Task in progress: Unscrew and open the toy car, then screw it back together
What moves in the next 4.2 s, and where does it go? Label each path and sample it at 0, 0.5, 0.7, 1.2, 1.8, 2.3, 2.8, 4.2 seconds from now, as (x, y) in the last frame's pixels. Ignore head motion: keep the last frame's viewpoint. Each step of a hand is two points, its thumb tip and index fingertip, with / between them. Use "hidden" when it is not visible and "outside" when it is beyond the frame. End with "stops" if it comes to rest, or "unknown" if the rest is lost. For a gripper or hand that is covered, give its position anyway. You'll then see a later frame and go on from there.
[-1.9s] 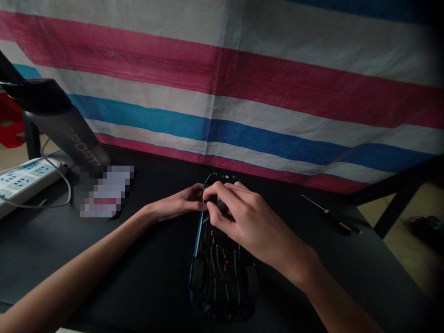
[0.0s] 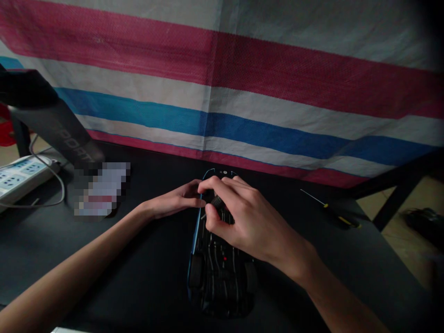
right hand: (207, 205)/(199, 198) (209, 203)/(202, 200) (209, 205)/(200, 202) (207, 206)/(196, 200) (208, 206)/(196, 197) (210, 209)/(199, 197) (203, 211)/(190, 199) (205, 203)/(198, 197)

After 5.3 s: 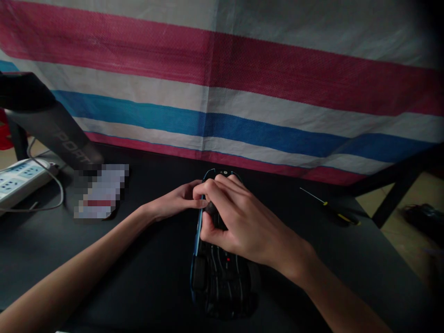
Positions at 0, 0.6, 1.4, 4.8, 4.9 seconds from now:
black toy car chassis with wheels: (224, 246) (224, 246) (223, 242) (223, 236) (223, 241)
black-handled screwdriver: (211, 208) (209, 202) (265, 220) (258, 244) (258, 244)
left hand: (210, 204)/(214, 194) (207, 205)/(213, 195) (206, 203)/(217, 186) (201, 193)/(209, 186) (202, 199)/(211, 188)
right hand: (209, 213)/(195, 205) (204, 210)/(198, 202) (264, 202)/(258, 205) unknown

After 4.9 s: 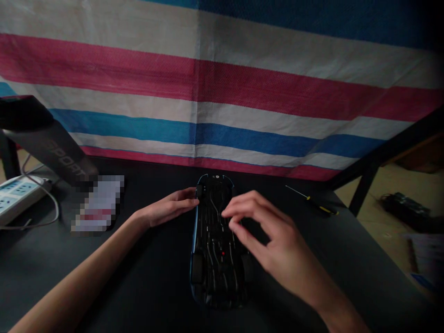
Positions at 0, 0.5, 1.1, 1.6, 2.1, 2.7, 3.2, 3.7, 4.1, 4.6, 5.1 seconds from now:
blue toy car body shell: (215, 242) (217, 242) (217, 243) (216, 243) (207, 244) (218, 235) stops
black toy car chassis with wheels: (220, 240) (222, 241) (224, 241) (223, 241) (226, 245) (268, 228) (263, 231) stops
left hand: (198, 202)/(206, 192) (199, 206)/(206, 192) (201, 205)/(207, 189) (205, 215)/(208, 186) (207, 211)/(209, 187) (204, 205)/(206, 186) (202, 203)/(205, 183) stops
right hand: (233, 225)/(221, 222) (193, 188)/(208, 168) (198, 187)/(210, 172) (200, 183)/(210, 167) (208, 216)/(210, 179) (279, 204)/(270, 196) (274, 210)/(264, 203) stops

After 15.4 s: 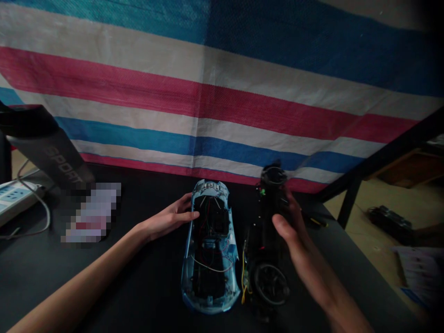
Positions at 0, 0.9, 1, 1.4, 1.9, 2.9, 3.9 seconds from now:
black toy car chassis with wheels: (268, 245) (217, 250) (215, 249) (210, 247) (209, 248) stops
black-handled screwdriver: hidden hidden hidden (240, 233) (246, 232) (243, 231) (247, 220)
left hand: (198, 215)/(203, 196) (194, 213)/(201, 196) (196, 215)/(202, 197) (193, 215)/(200, 195) (188, 214)/(196, 194) stops
right hand: (268, 214)/(282, 184) (219, 213)/(218, 197) (227, 211)/(221, 196) (236, 208)/(230, 194) (236, 221)/(240, 223) (240, 238)/(230, 236) (232, 225)/(230, 227)

